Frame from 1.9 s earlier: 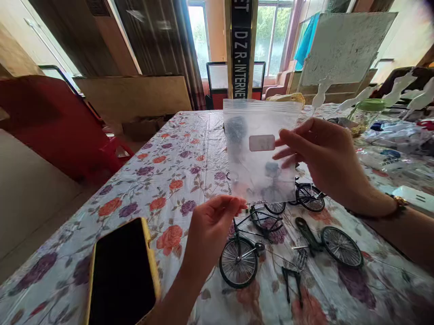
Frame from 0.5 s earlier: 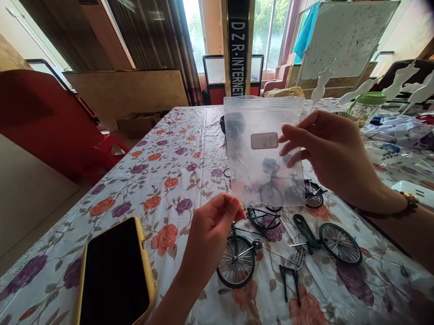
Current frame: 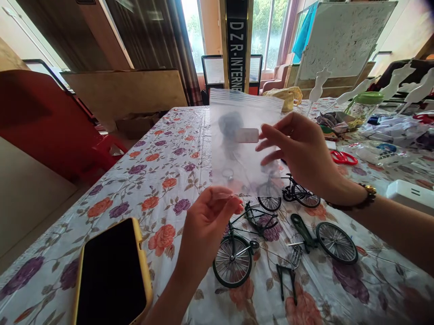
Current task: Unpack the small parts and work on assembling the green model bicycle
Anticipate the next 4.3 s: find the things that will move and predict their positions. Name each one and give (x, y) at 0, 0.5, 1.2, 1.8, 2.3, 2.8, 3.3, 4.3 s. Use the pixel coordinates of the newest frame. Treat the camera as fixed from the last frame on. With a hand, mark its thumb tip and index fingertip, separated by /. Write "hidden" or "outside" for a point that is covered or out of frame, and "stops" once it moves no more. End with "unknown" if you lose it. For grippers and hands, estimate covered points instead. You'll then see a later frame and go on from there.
clear plastic zip bag: (244, 144) (210, 143) (215, 153) (197, 162) (204, 162) (207, 166) (213, 181) (213, 176)
left hand: (235, 199)/(233, 198) (205, 190)/(202, 187) (203, 189)/(202, 192) (174, 194)/(169, 196) unknown
right hand: (266, 127)/(274, 135) (228, 122)/(228, 95) (239, 133)/(233, 136) (226, 152)/(235, 155) (225, 149)/(231, 156) (229, 152)/(235, 150) (234, 171)/(226, 171) (228, 162)/(233, 165)

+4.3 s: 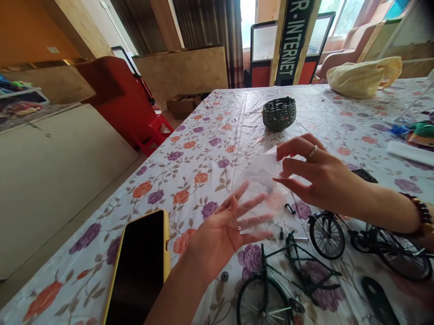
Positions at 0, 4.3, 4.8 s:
clear plastic zip bag: (254, 191) (284, 209) (281, 206)
left hand: (237, 197)/(250, 184) (253, 214)/(264, 209) (248, 213)/(257, 206)

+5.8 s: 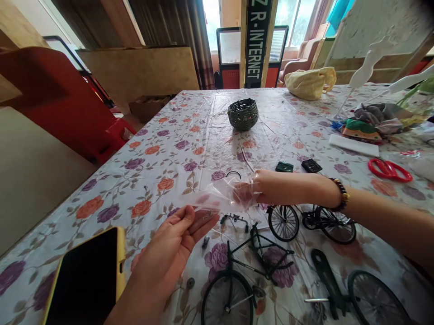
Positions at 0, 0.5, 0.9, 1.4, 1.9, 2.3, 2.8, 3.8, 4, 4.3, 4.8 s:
clear plastic zip bag: (222, 196) (214, 198) (209, 194) (209, 194) (208, 193) (208, 195) (212, 193) stops
green model bicycle frame with front wheel: (238, 266) (238, 266) (238, 266) (238, 266) (238, 266) (238, 266) (238, 266) (252, 272) (253, 273) (253, 273) (245, 264)
left hand: (196, 213)/(197, 212) (190, 209)/(196, 204) (185, 210)/(190, 205) (183, 211)/(191, 204) (185, 212)/(186, 210) (188, 215)/(187, 211) (198, 211)/(183, 202) (266, 282)/(258, 251) (271, 296)/(262, 260) (268, 323)/(263, 264) (250, 311)/(244, 258)
right hand: (254, 196)/(247, 211) (244, 199)/(237, 211) (243, 204)/(241, 214) (246, 211)/(242, 204) (244, 194)/(238, 189) (249, 185)/(246, 178) (305, 271)/(305, 266) (308, 284)/(303, 286) (310, 284)/(308, 286) (312, 288)/(309, 290) (306, 284)/(302, 279)

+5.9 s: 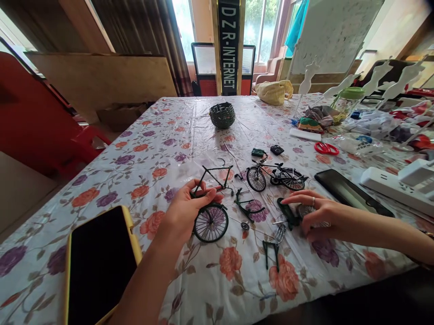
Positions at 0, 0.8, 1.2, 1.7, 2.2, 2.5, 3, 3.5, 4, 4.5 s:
green model bicycle frame with front wheel: (212, 190) (227, 188) (217, 183) (218, 184) (232, 197) (232, 198) (240, 204) (242, 201) (241, 206) (236, 200)
model wheel with green chain guard: (307, 218) (292, 194) stops
left hand: (221, 190)/(204, 191) (233, 189)/(225, 192) (222, 184)/(215, 184) (224, 185)/(220, 184) (241, 197)/(238, 191) (242, 197)/(236, 192) (250, 207)/(250, 196) (250, 208)/(250, 198) (255, 219)/(253, 203) (249, 206)/(248, 199)
right hand: (308, 239)/(310, 240) (294, 230)/(295, 233) (297, 225)/(297, 229) (301, 200)/(300, 201) (293, 209)/(288, 210) (293, 209)/(291, 214) (297, 211)/(292, 215) (279, 207)/(275, 210) (269, 207)/(269, 213) (260, 202)/(259, 206)

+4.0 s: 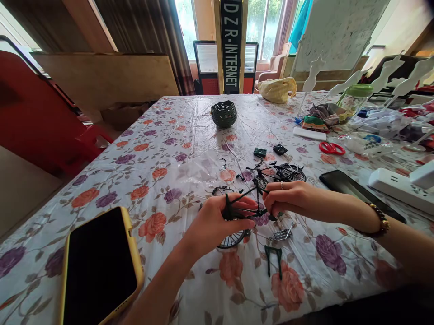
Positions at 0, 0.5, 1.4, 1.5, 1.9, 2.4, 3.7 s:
green model bicycle frame with front wheel: (243, 209) (238, 202) (234, 203) (234, 203) (236, 203) (236, 203) (241, 204)
left hand: (257, 224)/(255, 206) (251, 210)/(249, 201) (255, 214)/(252, 207) stops
right hand: (272, 211)/(272, 217) (263, 205)/(261, 209) (260, 206)/(256, 205) (261, 207)/(258, 205) (263, 208)/(261, 205) (261, 206)/(259, 205) (260, 205)/(259, 204)

